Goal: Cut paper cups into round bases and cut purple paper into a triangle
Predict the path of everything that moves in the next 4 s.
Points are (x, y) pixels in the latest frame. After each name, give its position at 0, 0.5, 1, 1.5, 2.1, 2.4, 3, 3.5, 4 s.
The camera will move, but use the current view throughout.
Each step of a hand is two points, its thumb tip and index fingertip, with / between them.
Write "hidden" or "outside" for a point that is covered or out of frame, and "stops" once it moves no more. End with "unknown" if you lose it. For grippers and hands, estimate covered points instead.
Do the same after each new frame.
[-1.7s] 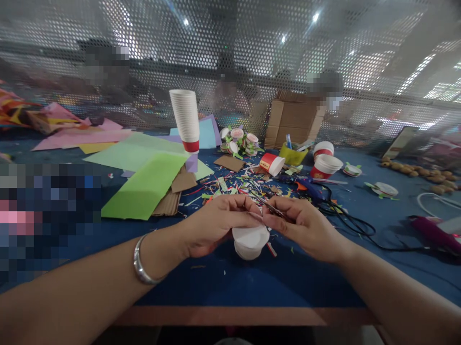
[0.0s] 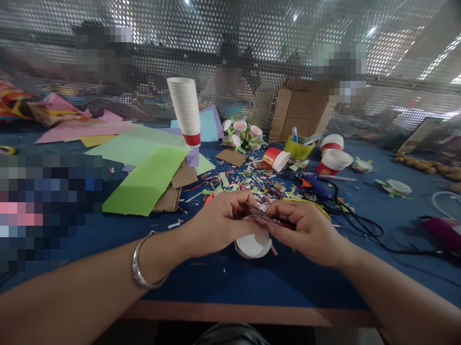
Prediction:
white paper cup base: (254, 241) (228, 231) (217, 245) stops
white paper cup base: (248, 255) (248, 255) (248, 255) (249, 231) (257, 227) (265, 213) (253, 207) (253, 208) (255, 212)
small dark-handled scissors: (269, 218) (279, 206) (272, 219) (272, 217) (275, 205) (281, 197) (276, 200) (277, 207) (279, 210)
left hand: (272, 227)/(260, 221) (244, 221)/(240, 220) (224, 225)/(224, 229) (248, 217)/(243, 220) (267, 203)/(261, 209) (274, 231)/(268, 198) (265, 209)/(266, 205) (265, 212)/(268, 212) (267, 216)/(265, 221)
right hand: (266, 228)/(269, 235) (276, 213)/(285, 222) (272, 225)/(277, 224) (273, 224)/(278, 223) (261, 215)/(266, 212) (267, 210)/(271, 203) (269, 210)/(273, 212) (270, 218)/(277, 220) (272, 220)/(284, 228)

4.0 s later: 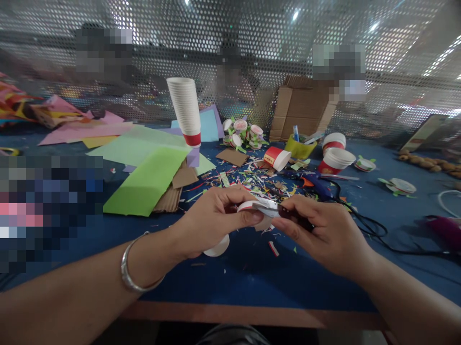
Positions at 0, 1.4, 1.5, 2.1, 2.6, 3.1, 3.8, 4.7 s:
white paper cup base: (254, 213) (248, 232) (248, 234) (246, 236) (244, 237) (248, 232) (255, 248) (254, 241)
small dark-handled scissors: (279, 210) (275, 216) (275, 216) (274, 217) (274, 218) (282, 199) (273, 210) (280, 199)
left hand: (267, 216)/(265, 222) (269, 223)/(247, 234) (268, 224)/(249, 235) (268, 227)/(252, 236) (269, 227)/(259, 236) (270, 221)/(264, 231) (280, 234)/(264, 250) (263, 223)/(249, 240)
right hand: (273, 220)/(285, 228) (269, 222)/(282, 236) (269, 223)/(283, 237) (269, 223)/(287, 239) (270, 225)/(284, 244) (278, 200)/(293, 218) (261, 226)/(270, 227) (269, 206)/(276, 212)

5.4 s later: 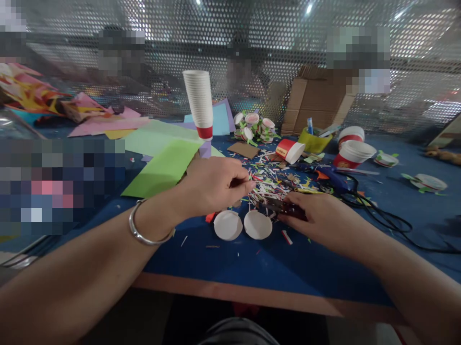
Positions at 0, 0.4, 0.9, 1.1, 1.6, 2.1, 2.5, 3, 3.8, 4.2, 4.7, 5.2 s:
white paper cup base: (228, 225) (228, 225) (219, 225) (224, 236) stops
small dark-handled scissors: (285, 206) (281, 209) (274, 210) (292, 220) stops
large red and yellow scissors: (311, 192) (311, 192) (311, 192) (311, 192) (311, 192) (311, 192) (311, 192) (311, 192) (316, 200) (313, 181) (321, 162) (315, 153)
brown cardboard piece: (243, 149) (243, 149) (243, 149) (243, 149) (243, 149) (243, 149) (245, 149) (248, 139) (244, 162) (242, 168) (246, 164) (242, 166)
left hand: (253, 185)/(234, 197) (231, 212)/(224, 216) (220, 208)/(221, 210) (229, 211)/(229, 215) (233, 170)/(234, 172) (229, 157)/(226, 163) (244, 145)/(240, 141) (245, 130)/(243, 132) (243, 174)/(241, 158) (252, 178)/(250, 167) (251, 172)/(246, 162) (248, 173)/(249, 165)
right hand: (282, 213)/(287, 214) (282, 217)/(291, 216) (279, 224)/(277, 221) (276, 233)/(268, 237) (271, 238)/(262, 243) (286, 202)/(276, 202) (293, 189)/(285, 191) (299, 183)/(296, 187) (319, 201)/(320, 206) (310, 190)/(311, 179) (313, 170)/(310, 177) (337, 165)/(311, 169)

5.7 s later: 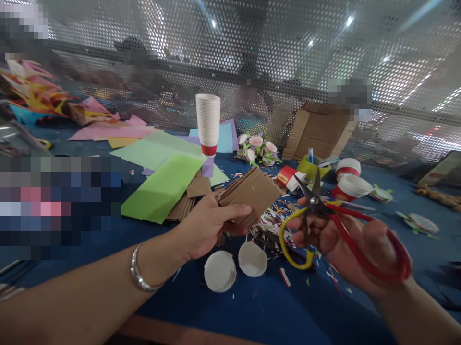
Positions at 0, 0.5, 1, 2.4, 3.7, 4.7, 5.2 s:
large red and yellow scissors: (324, 215) (300, 232) (297, 234) (301, 244) (301, 247) (303, 256) (302, 251)
brown cardboard piece: (250, 197) (257, 200) (257, 201) (264, 212) (270, 227) (275, 243) (274, 243)
left hand: (256, 208)/(254, 196) (264, 213)/(261, 198) (265, 213)/(263, 194) (266, 208)/(267, 206) (273, 217)/(268, 229) (282, 229)/(274, 240) (279, 222)/(269, 238)
right hand: (373, 223)/(303, 208) (285, 250)/(287, 239) (283, 254)/(280, 228) (276, 251)/(283, 254) (280, 252)/(288, 256) (280, 255)/(291, 267) (276, 256)/(288, 262)

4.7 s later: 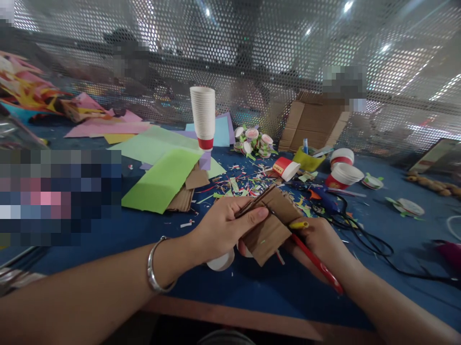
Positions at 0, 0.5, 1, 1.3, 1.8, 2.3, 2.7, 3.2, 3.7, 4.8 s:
large red and yellow scissors: (294, 236) (293, 231) (294, 235) (296, 235) (285, 226) (282, 227) (282, 228) (291, 232) (294, 237) (292, 232)
brown cardboard piece: (267, 224) (267, 224) (268, 227) (269, 227) (264, 213) (262, 214) (260, 215) (262, 225) (265, 231) (268, 231)
left hand: (274, 211)/(267, 223) (271, 205)/(262, 221) (274, 209)/(266, 223) (272, 207)/(265, 223) (256, 200)/(242, 216) (255, 197)/(244, 212) (254, 198)/(242, 214) (267, 204)/(256, 219) (272, 209)/(259, 225) (276, 213)/(269, 221)
right hand: (274, 237)/(284, 248) (270, 238)/(282, 244) (273, 239)/(277, 246) (272, 239)/(276, 246) (267, 229)/(281, 180) (266, 229)/(281, 190) (270, 230)/(276, 197) (275, 236)/(270, 223) (276, 239)/(275, 240) unknown

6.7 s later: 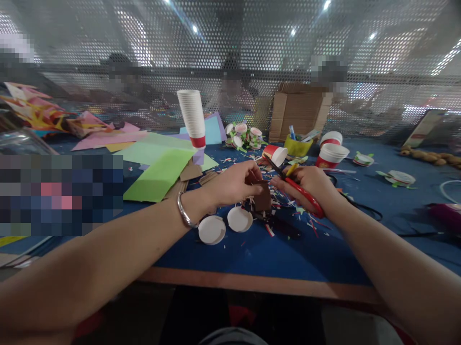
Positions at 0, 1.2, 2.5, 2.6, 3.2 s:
large red and yellow scissors: (290, 180) (287, 181) (281, 185) stops
small corrugated cardboard strip: (262, 196) (254, 178) (240, 158) (240, 156) (237, 152)
left hand: (262, 190)/(260, 180) (262, 188)/(259, 177) (239, 161)/(234, 161) (239, 160)/(233, 161) (240, 155)/(231, 159)
right hand: (268, 186)/(286, 191) (259, 187)/(268, 189) (274, 198)/(266, 191) (275, 197)/(267, 192) (259, 198)/(268, 194)

